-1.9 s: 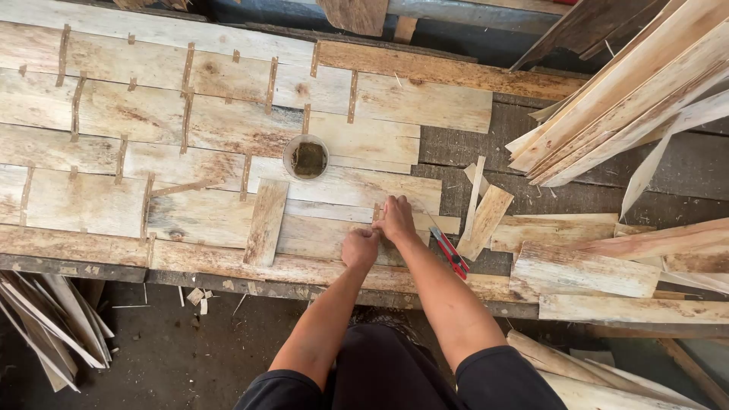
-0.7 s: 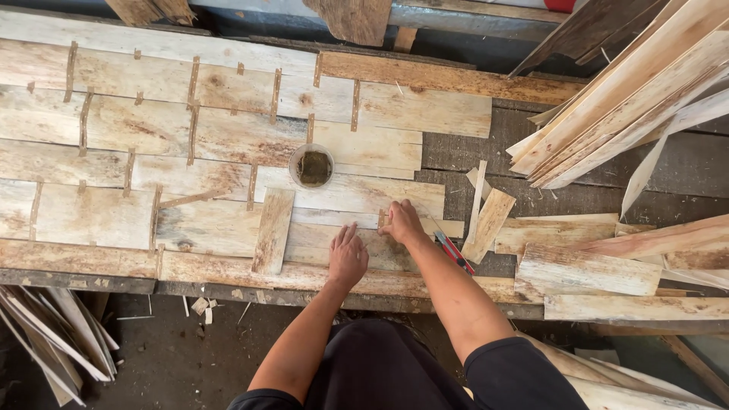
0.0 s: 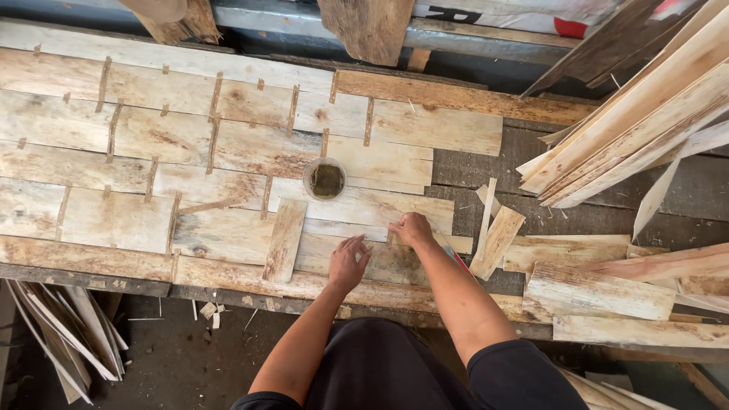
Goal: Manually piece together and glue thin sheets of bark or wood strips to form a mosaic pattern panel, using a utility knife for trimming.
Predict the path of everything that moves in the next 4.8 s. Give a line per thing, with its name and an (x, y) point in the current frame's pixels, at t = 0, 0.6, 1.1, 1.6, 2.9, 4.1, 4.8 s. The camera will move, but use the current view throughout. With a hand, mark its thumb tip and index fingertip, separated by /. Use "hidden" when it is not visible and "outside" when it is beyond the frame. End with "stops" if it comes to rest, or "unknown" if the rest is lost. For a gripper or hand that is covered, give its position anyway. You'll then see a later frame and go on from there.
small piece of brown paper tape: hidden (368, 250) (374, 257) (374, 254) (337, 183) (344, 179) (388, 206)
left hand: (368, 254)/(365, 242) (366, 255)/(363, 256) (371, 260)/(367, 259) (358, 255)/(352, 260) (289, 227)/(288, 208) (289, 230)/(291, 215) (324, 250)/(336, 228)
right hand: (387, 228)/(402, 230) (391, 218)/(400, 221) (378, 257)/(378, 252) (376, 255)/(379, 257) (340, 182)/(342, 181) (343, 180)/(349, 180) (387, 203)/(392, 208)

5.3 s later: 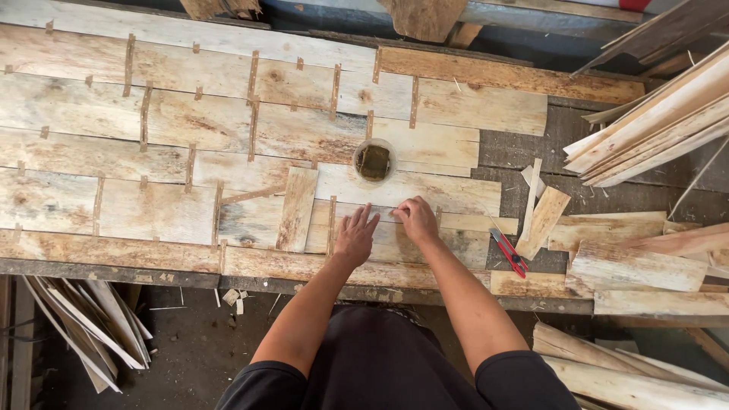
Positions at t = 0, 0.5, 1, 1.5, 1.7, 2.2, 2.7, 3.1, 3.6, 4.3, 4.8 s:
small piece of brown paper tape: (394, 213) (384, 208) stops
right hand: (392, 214)/(396, 216) (384, 208)/(388, 207) (384, 208)/(388, 207) (383, 209)/(387, 208) (383, 206)/(390, 189) (387, 203)/(395, 201) (381, 205)/(398, 205) (382, 214)/(399, 205) (379, 204)/(395, 201) (383, 212)/(397, 200) (371, 229)/(382, 201)

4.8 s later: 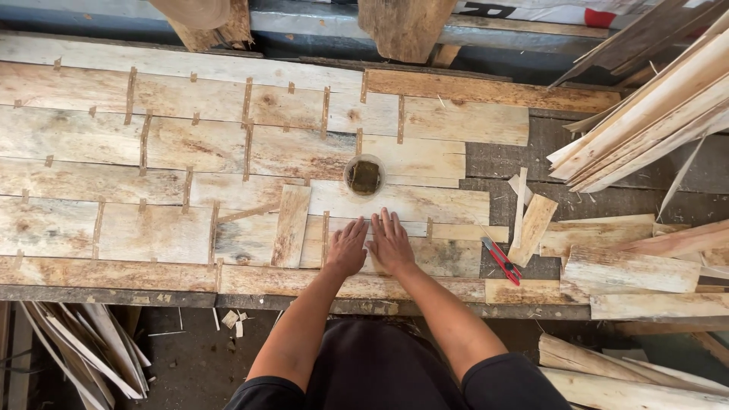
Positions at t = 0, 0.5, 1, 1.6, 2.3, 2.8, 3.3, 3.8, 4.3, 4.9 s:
left hand: (364, 252)/(365, 221) (365, 252)/(364, 220) (362, 251)/(366, 221) (368, 268)/(365, 240) (367, 272)/(350, 236) (323, 243)/(319, 239) (264, 217)/(257, 202) (263, 213)/(259, 202) (264, 222)/(262, 205) (260, 216)/(263, 207)
right hand: (365, 242)/(374, 214) (369, 244)/(377, 216) (409, 256)/(431, 232) (417, 257)/(432, 229) (405, 278)/(411, 248) (369, 252)/(378, 254) (316, 238)/(321, 234) (312, 238)/(317, 233) (302, 225)/(311, 198) (305, 212)/(310, 186)

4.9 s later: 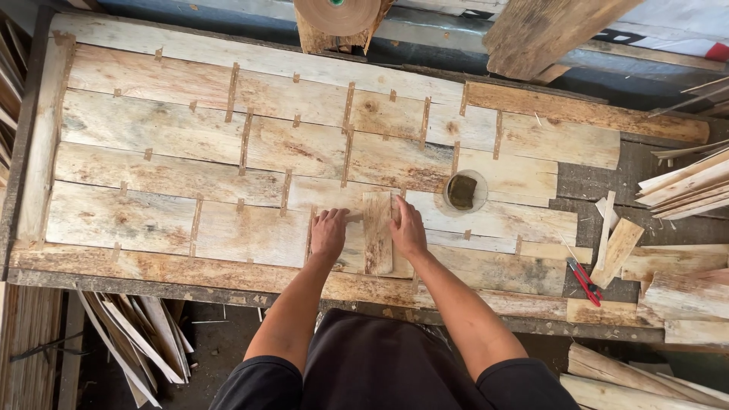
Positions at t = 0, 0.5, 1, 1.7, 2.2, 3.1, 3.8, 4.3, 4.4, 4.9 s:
short rectangular wood veneer piece: (378, 232) (377, 229) (398, 211) stops
long strip of brown paper tape: (351, 218) (346, 219) (346, 219) (346, 217) (385, 234) (449, 244) (466, 231) (456, 190) (454, 191) (449, 193)
left hand: (344, 220)/(346, 211) (346, 228)/(336, 212) (334, 232)/(324, 217) (339, 220)/(334, 218) (369, 242)/(364, 249) (432, 245)/(429, 250) (443, 236)/(437, 242) (439, 204)/(432, 215) stops
right hand: (390, 220)/(398, 194) (359, 252)/(377, 201) (375, 232)/(373, 201) (358, 238)/(358, 205) (394, 240)/(397, 238) (446, 233)/(441, 236) (459, 218)/(457, 209) (446, 188)/(470, 167) (440, 188)/(467, 165) (443, 188)/(463, 178)

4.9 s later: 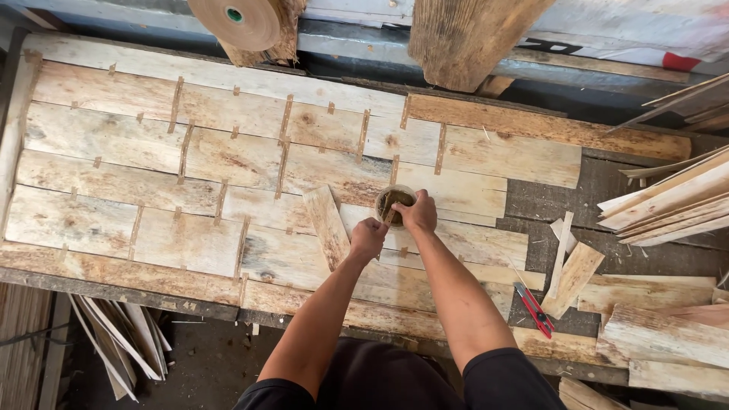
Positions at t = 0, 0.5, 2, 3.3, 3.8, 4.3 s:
clear plastic cup with dark sponge: (398, 205) (434, 202) stops
long strip of brown paper tape: (386, 213) (387, 243) (374, 275) (374, 277) (377, 279) (379, 283)
left hand: (388, 223)/(382, 232) (383, 258)/(381, 264) (373, 289)/(374, 292) (376, 288)/(375, 295) (379, 291)/(375, 295) (410, 314)/(402, 315)
right hand: (392, 206)/(416, 197) (453, 201)/(464, 206) (376, 261)/(388, 266) (375, 264)/(391, 264) (375, 267)/(392, 265) (374, 270)/(392, 266)

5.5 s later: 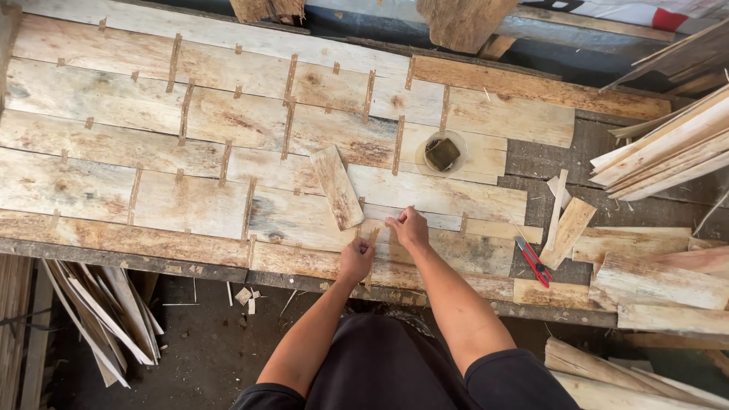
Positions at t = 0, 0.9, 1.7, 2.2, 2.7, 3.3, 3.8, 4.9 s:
clear plastic cup with dark sponge: (444, 153) (444, 153) (444, 153) (437, 144) (437, 145) (430, 151) stops
long strip of brown paper tape: (371, 238) (395, 248) (426, 156) (425, 156) (425, 175) (416, 233) (406, 231) (418, 238)
left hand: (374, 246)/(370, 248) (390, 255)/(387, 257) (424, 169)/(419, 181) (425, 166)/(420, 179) (421, 185)/(419, 190) (414, 244)/(412, 249) (404, 242)/(402, 247) (417, 249)/(415, 255)
right hand: (385, 221)/(401, 223) (401, 243)/(403, 245) (445, 167)/(453, 157) (419, 157)/(449, 140) (442, 142)/(458, 143) (434, 220)/(434, 222) (441, 210)/(435, 207) (423, 226)/(429, 227)

